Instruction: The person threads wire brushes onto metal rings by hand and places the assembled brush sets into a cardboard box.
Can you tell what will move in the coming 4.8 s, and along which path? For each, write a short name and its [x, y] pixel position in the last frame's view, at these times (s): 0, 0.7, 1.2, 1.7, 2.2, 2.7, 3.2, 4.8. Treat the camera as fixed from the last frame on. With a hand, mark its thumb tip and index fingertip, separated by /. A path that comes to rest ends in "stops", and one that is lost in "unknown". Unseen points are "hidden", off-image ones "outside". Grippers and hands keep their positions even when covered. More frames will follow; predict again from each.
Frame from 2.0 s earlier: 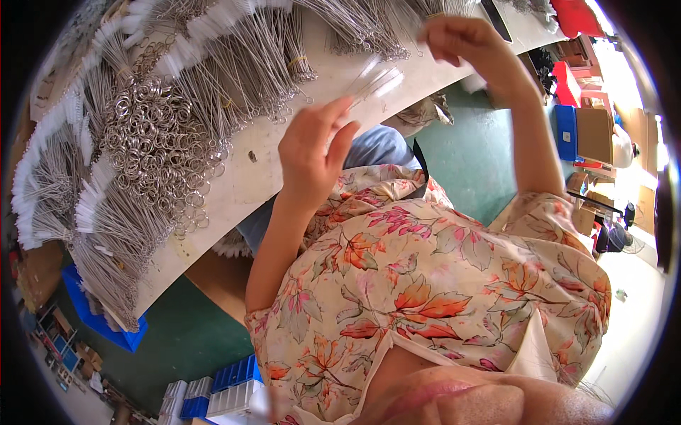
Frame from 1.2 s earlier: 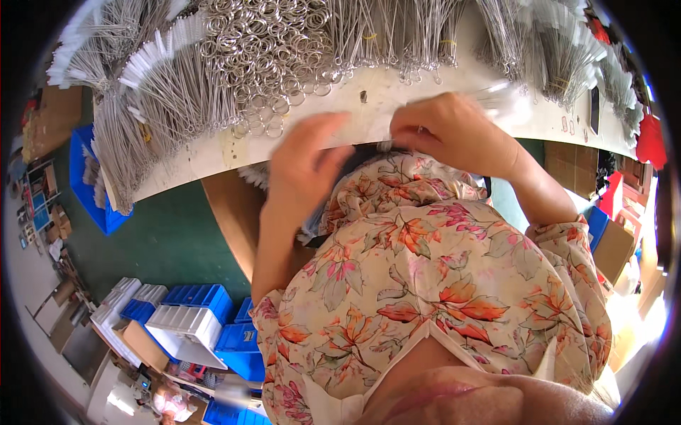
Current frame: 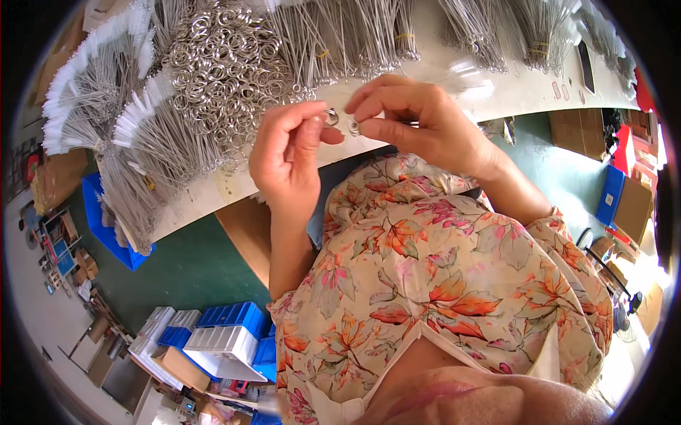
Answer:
metal ring: [331, 117] [327, 152] [312, 136] [285, 144] [259, 154] [258, 173] [252, 175] [262, 168]
bunch of white-tipped wire brushes: [360, 129] [336, 135] [317, 140] [413, 130] [277, 162] [304, 160] [307, 169] [306, 159]
left hand: [313, 117]/[316, 105] [324, 163]/[319, 130] [310, 154]/[297, 123] [264, 152]/[259, 128] [221, 193]/[212, 156] [239, 195]/[226, 171] [239, 197]/[220, 169] [249, 184]/[235, 160]
right hand: [366, 132]/[364, 122] [363, 175]/[351, 168] [323, 142]/[315, 140] [305, 152]/[309, 145] [261, 174]/[256, 164] [266, 187]/[260, 177] [265, 196]/[263, 184] [274, 182]/[263, 166]

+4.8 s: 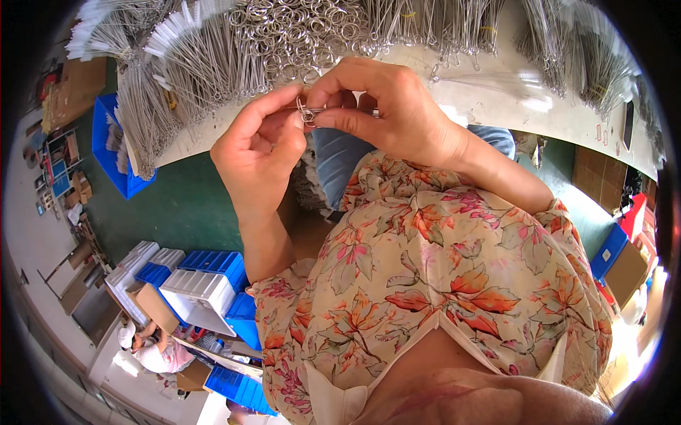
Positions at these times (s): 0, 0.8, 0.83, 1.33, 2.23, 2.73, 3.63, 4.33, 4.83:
metal ring: [302, 109] [317, 106] [315, 105] [313, 101] [302, 101] [308, 102] [318, 105] stops
bunch of white-tipped wire brushes: [356, 110] [347, 110] [347, 109] [352, 123] [343, 108] [429, 84] stops
bunch of white-tipped wire brushes: hidden hidden hidden hidden hidden hidden [99, 79] [122, 28] [200, 12]
left hand: [297, 115]/[288, 86] [312, 115]/[306, 88] [311, 113]/[305, 86] [306, 115]/[303, 103] [298, 106]/[276, 86] [144, 101]/[138, 105] [120, 84]/[123, 87] [142, 44]/[143, 38] [205, 38]/[220, 28]
right hand: [328, 119]/[322, 98] [329, 126]/[330, 105] [329, 123]/[330, 105] [333, 99]/[322, 98] [348, 117]/[327, 107] [356, 108]/[338, 97] outside outside unknown

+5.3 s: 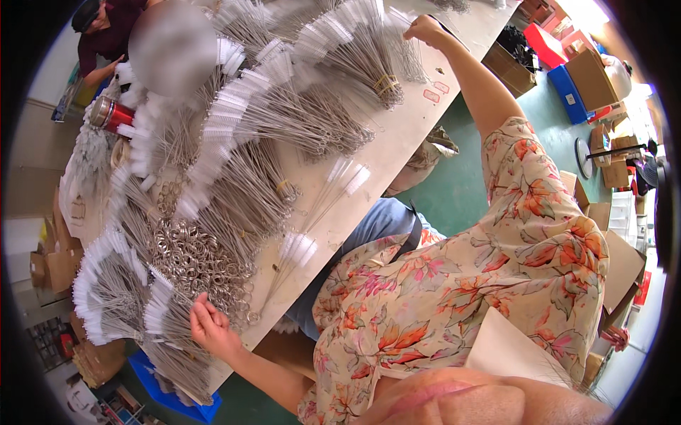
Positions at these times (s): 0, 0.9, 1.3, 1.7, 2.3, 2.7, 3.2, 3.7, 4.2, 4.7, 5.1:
metal ring: [252, 318] hidden hidden hidden [260, 302] [240, 308] [236, 312] [219, 314] [219, 318] [215, 322] [207, 346]
bunch of white-tipped wire brushes: [285, 268] [285, 268] [288, 261] [290, 255] [293, 249] [298, 245] [253, 307] [234, 319] [254, 322] [237, 321] [241, 355]
bunch of white-tipped wire brushes: [179, 291] [262, 318] [253, 267] [270, 303] [393, 176] [265, 316] [258, 317] [214, 323] [221, 326] [217, 332] [226, 364]
left hand: [195, 304]/[201, 294] [242, 261]/[230, 262] [258, 283]/[187, 277] [279, 311]/[259, 299] [256, 309]/[255, 313] [237, 317]/[230, 312] [236, 324]/[219, 311] [217, 329]/[188, 321] [207, 333]/[197, 320] [202, 339]/[193, 326] [195, 370]/[194, 357]
right hand: [403, 35]/[412, 33] [243, 223]/[241, 228] [249, 260]/[255, 269] [269, 303]/[280, 305] [350, 217]/[349, 213] [271, 305]/[264, 304] [255, 315]/[258, 314] [215, 322]/[217, 319] [224, 328]/[223, 325] [216, 334]/[219, 333] [220, 359]/[219, 356]

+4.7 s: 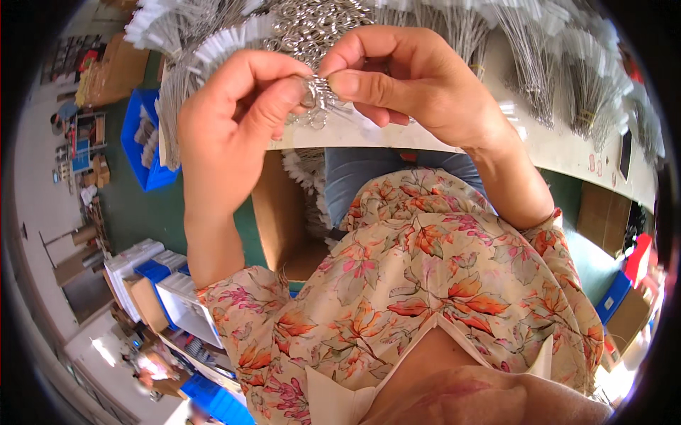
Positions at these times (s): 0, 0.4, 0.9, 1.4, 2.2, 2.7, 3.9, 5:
metal ring: [311, 87] [254, 111] [231, 174] hidden hidden hidden hidden hidden
bunch of white-tipped wire brushes: [343, 109] [285, 153] [236, 202] [281, 178] hidden hidden hidden hidden
bunch of white-tipped wire brushes: [328, 91] [280, 137] [241, 202] [281, 178] hidden hidden hidden hidden
bunch of white-tipped wire brushes: hidden hidden hidden hidden hidden [143, 82] [170, 41] [455, 30]
left hand: [294, 80]/[299, 58] [229, 110]/[248, 94] [214, 173]/[227, 165] [315, 168]/[309, 169] [181, 107]/[175, 109] [164, 86]/[164, 88] [176, 45]/[179, 36] [478, 48]/[478, 43]
right hand: [337, 88]/[329, 95] [285, 124]/[280, 122] [311, 144]/[308, 137] [329, 159]/[325, 155] [420, 56]/[417, 55] [411, 8]/[419, 13] unknown

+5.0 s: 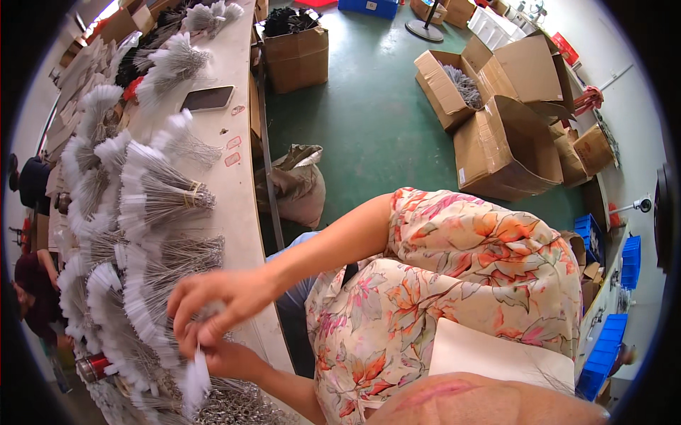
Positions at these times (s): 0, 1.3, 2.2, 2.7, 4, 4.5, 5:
wire brush set on a ring: [259, 309] [259, 309] [276, 376] [277, 378] [279, 367] stops
bunch of white-tipped wire brushes: [197, 372] [282, 315] [275, 325] [291, 367] [261, 379] [250, 381] [256, 382]
left hand: [195, 331]/[190, 323] [276, 328]/[266, 331] [270, 384]/[262, 383] [277, 383]/[262, 381] [264, 386]/[241, 385] stops
right hand: [202, 330]/[191, 326] [272, 324]/[287, 325] [285, 360]/[281, 360] [290, 369]/[295, 366] [260, 379]/[260, 374] [250, 381]/[257, 377] [254, 379]/[259, 377]

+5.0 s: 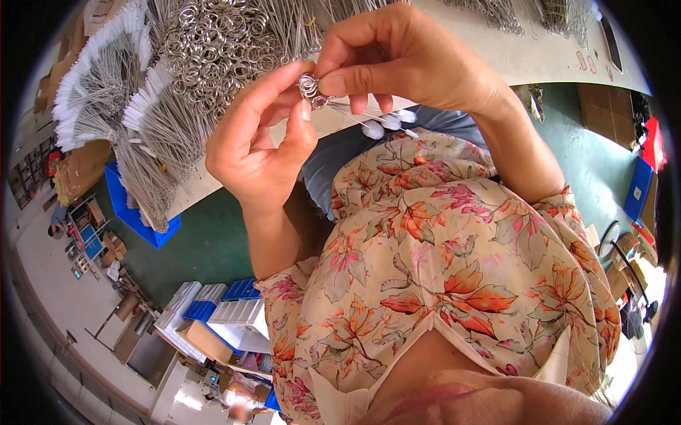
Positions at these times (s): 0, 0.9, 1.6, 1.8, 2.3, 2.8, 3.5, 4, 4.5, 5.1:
wire brush set on a ring: [351, 113] [333, 113] [311, 134] [303, 145] [269, 170] [268, 189] [281, 193] [289, 189] [272, 189] [273, 191]
bunch of white-tipped wire brushes: [316, 85] [315, 88] [305, 108] [291, 134] [262, 148] [279, 198] [288, 199] [294, 196] [274, 187] [274, 189]
left hand: [302, 102]/[285, 67] [297, 98]/[277, 64] [253, 103]/[267, 88] [263, 124]/[270, 114] [231, 148]/[240, 138] [212, 199]/[209, 187] [276, 192]/[271, 188] [274, 198]/[275, 196] [290, 200]/[284, 190] [286, 199]/[284, 186]
right hand: [330, 82]/[326, 88] [324, 86]/[319, 80] [311, 108]/[309, 112] [293, 126]/[293, 128] [264, 149]/[264, 151] [217, 148]/[221, 150] [237, 159]/[239, 157] [253, 163]/[254, 159] [251, 178]/[265, 176] [256, 187]/[266, 177]

